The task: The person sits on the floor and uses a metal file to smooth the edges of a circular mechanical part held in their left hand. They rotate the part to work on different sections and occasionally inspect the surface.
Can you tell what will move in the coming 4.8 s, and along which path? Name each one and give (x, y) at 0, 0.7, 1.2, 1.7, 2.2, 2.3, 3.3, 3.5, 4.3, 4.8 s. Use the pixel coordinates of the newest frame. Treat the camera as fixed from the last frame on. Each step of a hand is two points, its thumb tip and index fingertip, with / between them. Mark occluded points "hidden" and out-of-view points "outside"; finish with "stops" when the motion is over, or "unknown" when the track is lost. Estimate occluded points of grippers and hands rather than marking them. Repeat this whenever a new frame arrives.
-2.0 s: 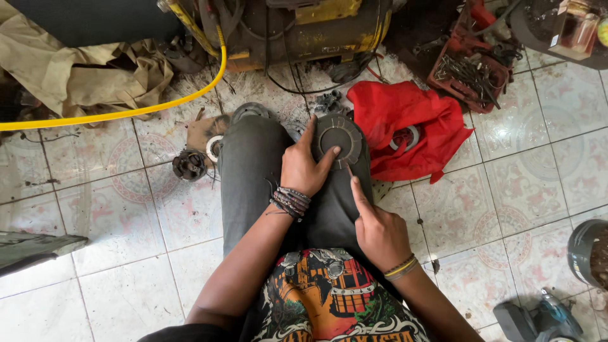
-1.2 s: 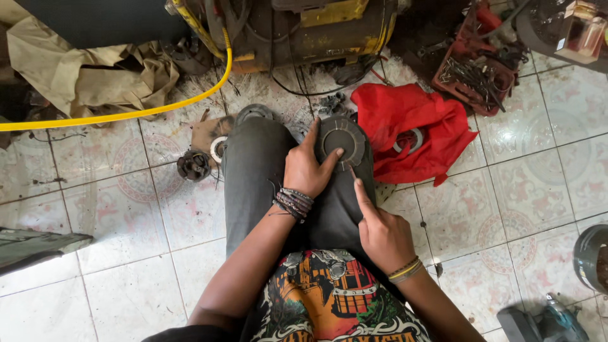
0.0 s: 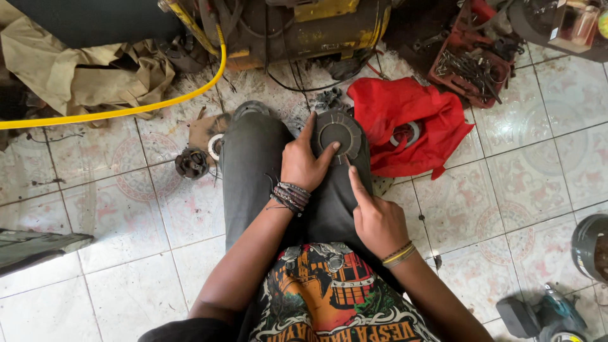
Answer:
long thin metal file blade: (350, 165) (350, 170) (351, 172) (350, 170) (349, 167) (350, 170) (350, 168) (350, 167) (350, 167) (380, 179)
right hand: (362, 206)/(349, 168) (362, 214)/(348, 176) (364, 216)/(350, 177) (363, 214)/(350, 175) (361, 207)/(349, 170) (362, 212)/(349, 175) (362, 209)/(349, 171) (360, 210)/(348, 171) (361, 209)/(348, 170) (386, 204)/(381, 164)

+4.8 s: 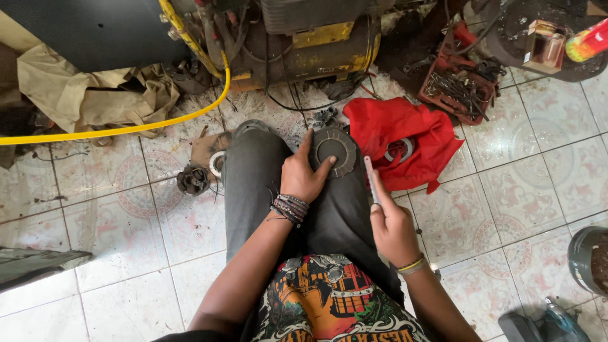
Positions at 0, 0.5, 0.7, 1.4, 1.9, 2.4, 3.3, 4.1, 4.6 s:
long thin metal file blade: (373, 188) (345, 180) (344, 181) (345, 181) (344, 181) (347, 181) (345, 180) (450, 211) (472, 196)
left hand: (332, 160)/(310, 130) (331, 160)/(310, 130) (332, 160)/(310, 129) (332, 159)/(310, 130) (331, 159)/(310, 129) (331, 160)/(310, 129) (330, 159)/(308, 130) (331, 160)/(310, 144) (323, 168)/(308, 164)
right hand: (380, 211)/(374, 174) (361, 220)/(346, 185) (359, 221)/(344, 186) (359, 220)/(344, 184) (359, 218)/(343, 184) (363, 217)/(349, 184) (359, 216)/(348, 183) (460, 197)/(440, 197) (538, 212)/(513, 205)

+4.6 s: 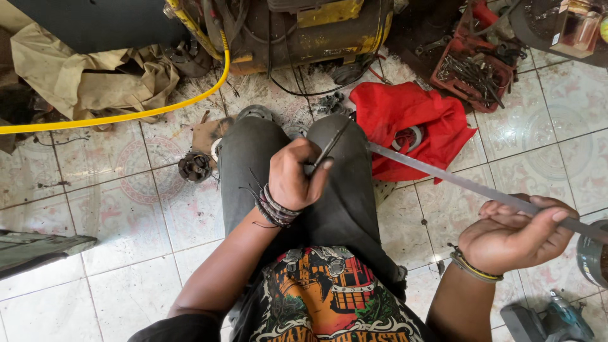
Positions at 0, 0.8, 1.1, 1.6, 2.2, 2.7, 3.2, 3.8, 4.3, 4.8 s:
grey ring-shaped clutch plate: (329, 148) (268, 114) (255, 109) (265, 107) (278, 93) (301, 55) (297, 81) (304, 91) (301, 88) (297, 88)
long thin metal file blade: (489, 193) (408, 139) (395, 131) (411, 135) (399, 107) (421, 47) (385, 57) (415, 47) (410, 41) (431, 39)
left hand: (328, 160)/(313, 156) (257, 103)/(268, 108) (242, 98)/(253, 102) (254, 95)/(264, 99) (250, 88)/(270, 77) (295, 73)/(282, 52) (273, 68)/(280, 75) (300, 82)/(298, 81) (307, 89)/(298, 82) (285, 73)/(291, 83)
right hand: (563, 214)/(535, 205) (446, 152)/(435, 143) (430, 140)/(417, 132) (424, 137)/(411, 128) (445, 127)/(430, 113) (436, 31)/(414, 39) (368, 74)/(362, 70) (449, 32)/(426, 36) (425, 29)/(400, 31) (380, 50)/(374, 50)

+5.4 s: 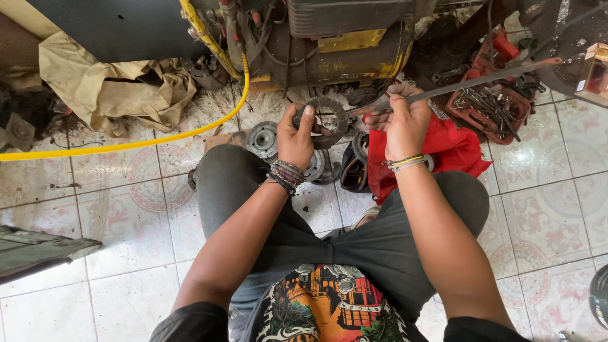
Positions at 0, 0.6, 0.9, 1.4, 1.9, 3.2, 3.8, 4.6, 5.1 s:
grey ring-shaped clutch plate: (321, 123) (324, 124) (325, 125) (320, 116) (337, 136) (330, 121) (326, 118) stops
long thin metal file blade: (452, 87) (448, 89) (441, 88) (437, 57) (342, 71) (446, 108) (350, 163) (320, 114) (324, 110)
left hand: (308, 107)/(314, 118) (314, 109)/(319, 120) (314, 109)/(321, 121) (293, 106)/(305, 110) (326, 121)/(330, 121) (312, 117)/(319, 110) (307, 111)/(314, 107) (300, 107)/(308, 106) (306, 109)/(318, 110)
right hand: (395, 96)/(393, 89) (392, 99)/(389, 93) (387, 100)/(384, 95) (389, 98)/(372, 100) (348, 129)/(352, 130) (408, 99)/(394, 89) (356, 146)/(338, 124) (337, 143)/(323, 115) (337, 144)/(324, 114)

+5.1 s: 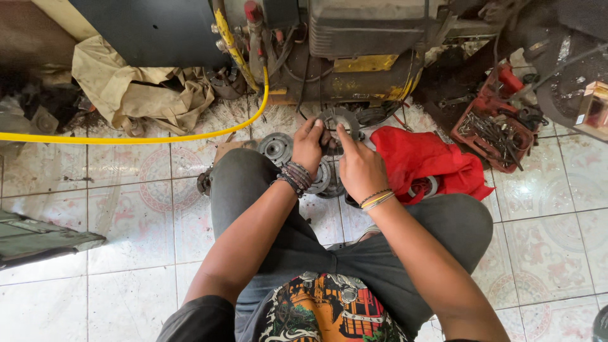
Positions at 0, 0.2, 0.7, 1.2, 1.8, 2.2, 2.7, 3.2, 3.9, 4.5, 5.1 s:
grey ring-shaped clutch plate: (336, 130) (337, 130) (336, 132) (335, 130) (334, 132) (337, 132) (347, 148) (347, 152) (355, 139) (362, 131) (341, 147)
long thin metal file blade: (337, 122) (337, 126) (336, 128) (337, 128) (337, 127) (383, 174) (375, 170) (376, 168) (385, 160) stops
left hand: (319, 121)/(330, 123) (319, 122)/(330, 125) (319, 122)/(327, 119) (318, 121)/(329, 122) (319, 122)/(326, 122) (320, 120)/(330, 118) (347, 134)/(339, 126) (337, 124)/(341, 131) (334, 125)/(343, 136) (352, 142)/(350, 152) (331, 131)/(340, 131)
right hand: (347, 154)/(337, 125) (347, 159)/(337, 129) (347, 162)/(336, 130) (347, 162)/(338, 131) (346, 160)/(337, 130) (381, 143)/(384, 112) (356, 144)/(358, 114) (355, 148)/(359, 116) (377, 129)/(386, 104) (386, 125)/(392, 108) (388, 121)/(379, 116)

